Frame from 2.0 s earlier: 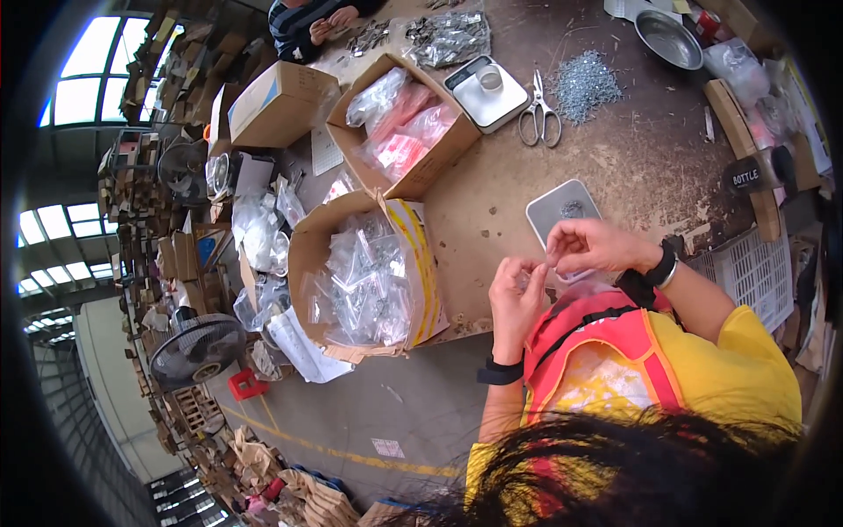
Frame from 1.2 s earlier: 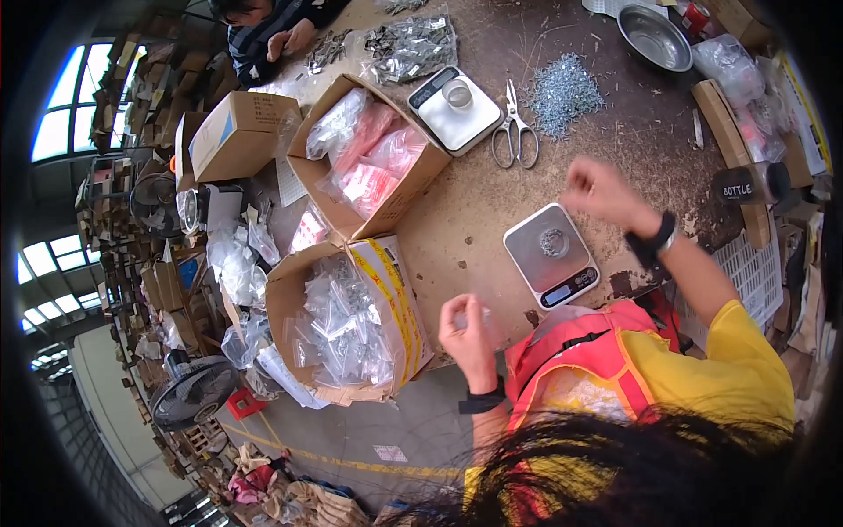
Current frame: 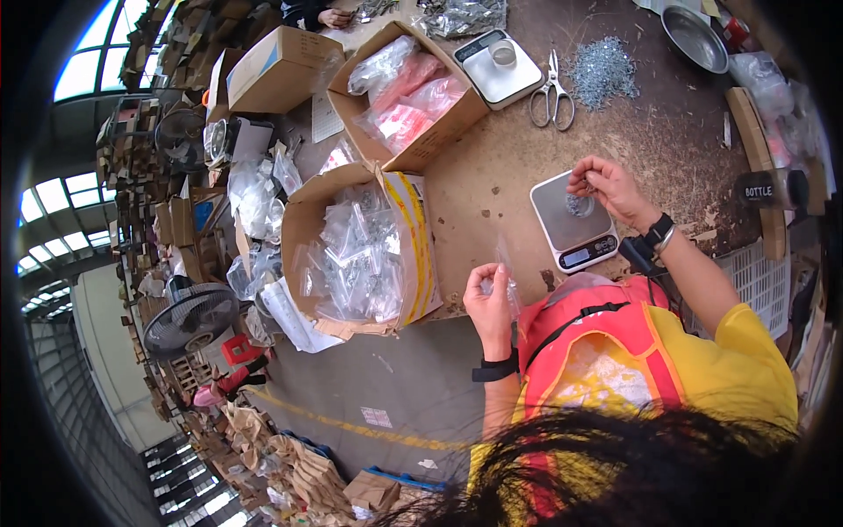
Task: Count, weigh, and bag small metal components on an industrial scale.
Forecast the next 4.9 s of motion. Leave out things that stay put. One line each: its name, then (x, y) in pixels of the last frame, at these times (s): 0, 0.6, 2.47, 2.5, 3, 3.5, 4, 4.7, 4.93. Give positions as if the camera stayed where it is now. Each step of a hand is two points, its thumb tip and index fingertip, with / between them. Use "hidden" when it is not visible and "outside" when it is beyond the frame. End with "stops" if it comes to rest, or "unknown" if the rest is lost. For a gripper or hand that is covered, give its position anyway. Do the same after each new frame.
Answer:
small clear zip bag: (503, 267) (503, 272) (505, 285) (506, 283) (500, 287) (504, 282) (507, 282) stops
bunch of empty clear zip bags: (486, 286) (488, 290) (494, 302) (494, 301) (488, 303) (492, 297) (495, 296) (498, 298) (500, 301)
left hand: (502, 267)/(500, 269) (503, 271)/(502, 272) (506, 284)/(503, 286) (505, 285)/(503, 287) (496, 287)/(493, 287) (500, 279)/(498, 278) (504, 280)/(502, 278) stops
right hand: (587, 172)/(576, 174) (587, 168)/(576, 168) (577, 222)/(566, 194) (575, 222)/(564, 193) (629, 90)/(639, 80) (636, 90)/(630, 92) (639, 99)/(625, 99) (587, 206)/(572, 190) (584, 222)/(564, 193)

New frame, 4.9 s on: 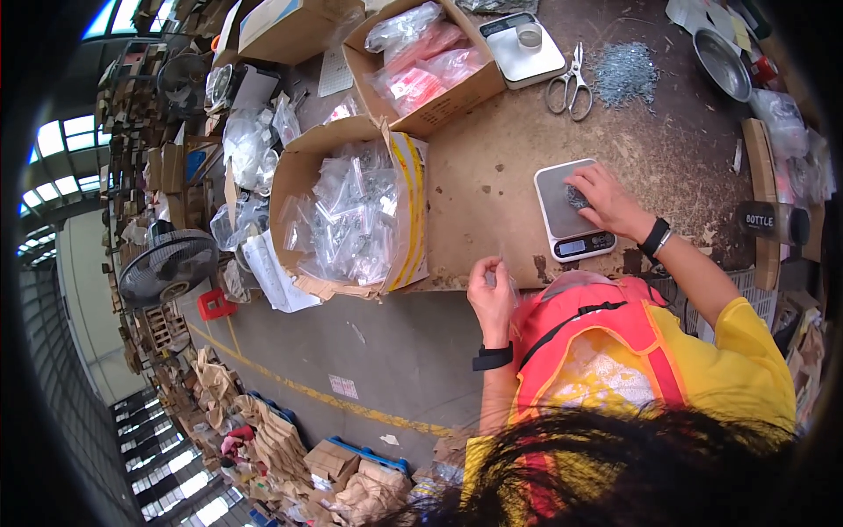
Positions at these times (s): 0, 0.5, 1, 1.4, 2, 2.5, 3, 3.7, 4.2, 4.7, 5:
small clear measuring cup: (577, 196) (574, 197) (574, 197) (574, 197) (574, 197) (574, 197) (574, 197) (574, 197) (574, 197) (558, 236) (547, 236)
small clear zip bag: (503, 266) (502, 267) (503, 263) (506, 263) (506, 260) (506, 259) (507, 257) (504, 261) (506, 257) (498, 227) (503, 218)
left hand: (501, 264)/(498, 262) (497, 268)/(493, 267) (499, 261)/(494, 267) (504, 261)/(498, 265) (505, 260)/(500, 264) (504, 260)/(500, 264) (504, 259)/(500, 263) (502, 260)/(498, 265) (503, 259)/(499, 263) (516, 235)/(511, 234) (524, 238)/(521, 236)
right hand: (586, 214)/(571, 181) (599, 198)/(595, 164) (616, 194)/(617, 173) (585, 197)/(586, 189) (578, 196)/(578, 190) (580, 197)/(581, 191) (584, 196)/(586, 189) (575, 201)/(577, 195) (604, 179)/(607, 146) (562, 251)/(549, 212) (549, 250)/(540, 217)

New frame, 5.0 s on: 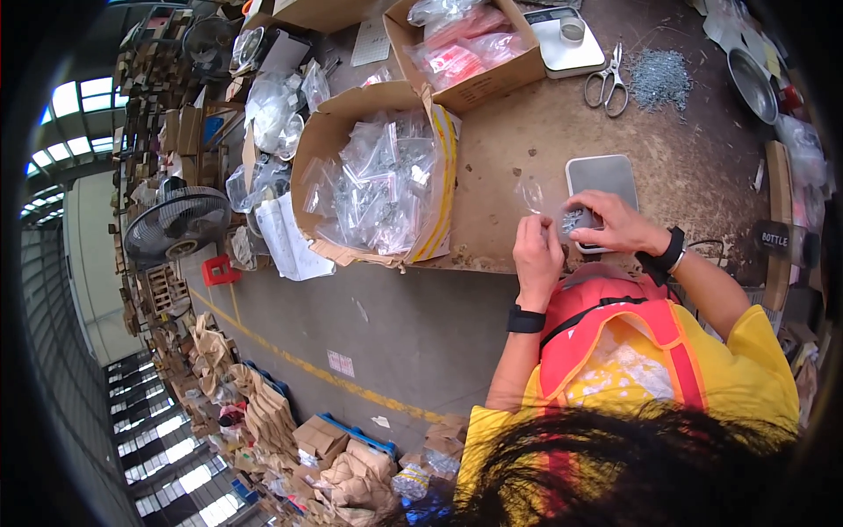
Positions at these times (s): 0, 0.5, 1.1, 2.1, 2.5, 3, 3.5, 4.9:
small clear measuring cup: (576, 223) (555, 209) (682, 111) (607, 188) stops
small clear zip bag: (532, 202) (542, 223) (536, 224) (530, 223) (529, 231) (530, 226) (530, 231) (540, 234)
bunch of empty clear zip bags: hidden hidden (517, 234) (509, 240) (506, 249) (506, 243) (507, 246) (514, 249)
left hand: (551, 224)/(548, 221) (551, 226)/(548, 225) (531, 228)/(527, 223) (521, 230)/(519, 232) (517, 240)/(518, 241) (519, 234)/(519, 236) (520, 237)/(518, 239) (526, 241)/(526, 243)
right hand: (576, 237)/(568, 204) (548, 222)/(578, 198) (675, 119)/(688, 112) (612, 200)/(613, 166) (661, 94)/(677, 81) (680, 99)/(675, 98) (662, 101)/(673, 100) (619, 169)/(606, 168)

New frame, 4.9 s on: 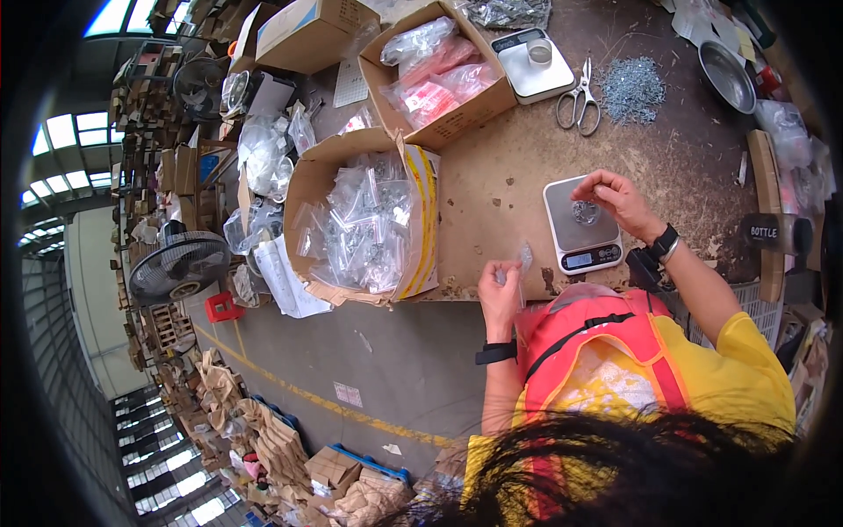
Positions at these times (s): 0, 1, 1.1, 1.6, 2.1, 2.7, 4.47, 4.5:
bunch of empty clear zip bags: (501, 277) (499, 274) (499, 276) (500, 275) (501, 274) (499, 274) (397, 288) (410, 284)
left hand: (511, 267)/(511, 269) (511, 265)/(511, 267) (511, 266)/(509, 267) (513, 265)/(511, 267) (515, 265)/(514, 266) (513, 262)/(511, 261) (393, 264)/(392, 267) (414, 259)/(412, 262)
right hand: (595, 188)/(582, 189) (597, 185)/(586, 186) (599, 181)/(589, 182) (598, 209)/(578, 203) (586, 228)/(571, 203) (540, 249)/(536, 241) (641, 126)/(646, 121) (639, 124)/(645, 120)

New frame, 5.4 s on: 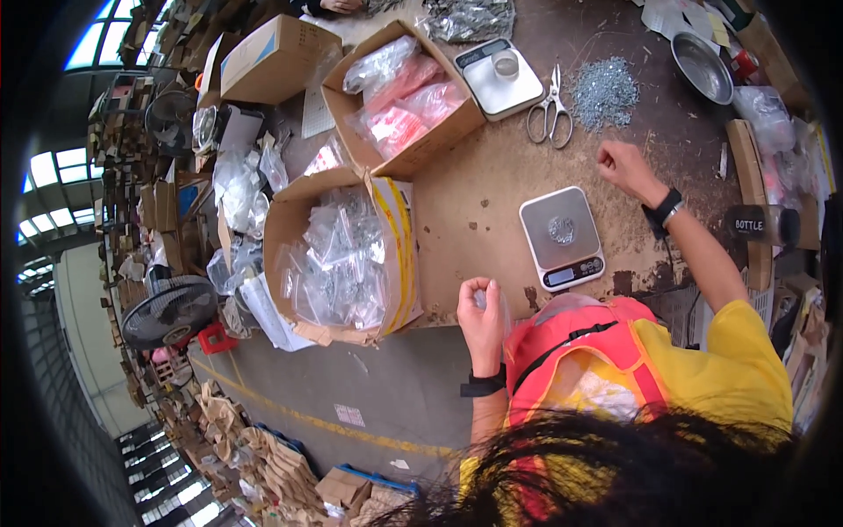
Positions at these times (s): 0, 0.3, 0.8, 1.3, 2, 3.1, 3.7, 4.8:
small clear measuring cup: (561, 231) (563, 226) (567, 230) (567, 230) (567, 230) (567, 230) (538, 274) (646, 131)
small clear zip bag: (501, 307) (510, 303) (519, 305) (537, 288) (536, 296) (487, 270) (510, 262) (504, 264)
bunch of empty clear zip bags: (481, 299) (486, 294) (488, 304) (500, 312) (511, 315) (481, 288) hidden (483, 279)
left hand: (493, 281)/(490, 285) (494, 277)/(495, 280) (492, 285)/(493, 280) (514, 293)/(514, 291) (538, 300)/(537, 293) (489, 272)/(482, 274) (516, 272)/(514, 272) (495, 265)/(494, 267)
right hand: (604, 162)/(607, 158) (571, 241)/(569, 215) (548, 278)/(554, 263) (552, 256)/(552, 255) (542, 285)/(534, 270) (574, 242)/(577, 209) (540, 282)/(533, 252) (637, 138)/(648, 123)

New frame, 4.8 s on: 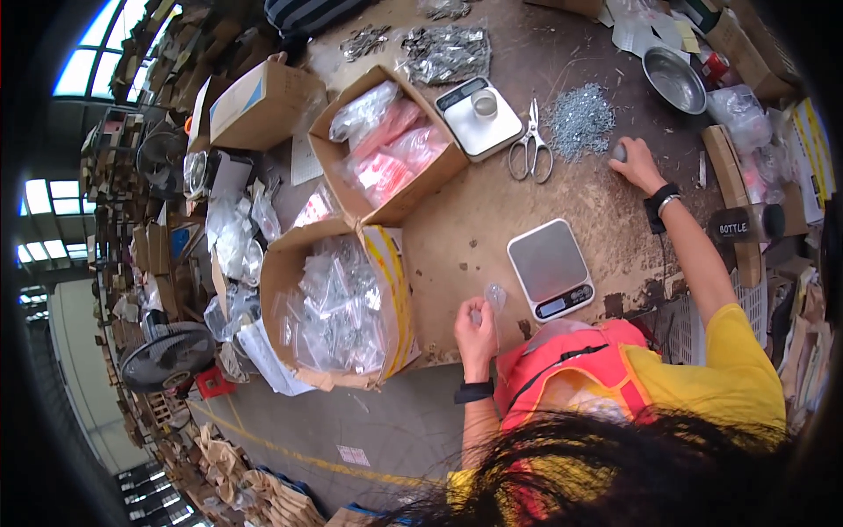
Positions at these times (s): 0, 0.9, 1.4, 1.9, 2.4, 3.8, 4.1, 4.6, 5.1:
small clear measuring cup: (619, 153) (555, 261) (548, 295) (548, 295) (548, 295) (548, 295) (548, 295) hidden hidden
small clear zip bag: (494, 300) (494, 306) (508, 339) (517, 320) (525, 328) hidden hidden hidden hidden
small clear zip bag: hidden hidden hidden hidden hidden (345, 386) (488, 341) (503, 320) (507, 288)
bunch of empty clear zip bags: (476, 318) (471, 323) (483, 344) (482, 353) (492, 355) (328, 388) (452, 335) (469, 330) (471, 332)
left hand: (486, 302)/(485, 305) (481, 307)/(483, 310) (502, 330)/(499, 327) (498, 326)/(494, 323) (502, 328)/(501, 329) (334, 360)/(321, 358) (455, 312)/(450, 300) (479, 310)/(473, 302) (480, 311)/(477, 302)
right hand: (612, 160)/(621, 144) (562, 273)/(553, 246) (531, 333)/(519, 331) (540, 308)/(536, 302) (546, 312)/(542, 297) (538, 261)/(542, 252) (501, 342)/(506, 327) (513, 314)/(518, 308) (527, 298)/(532, 287)

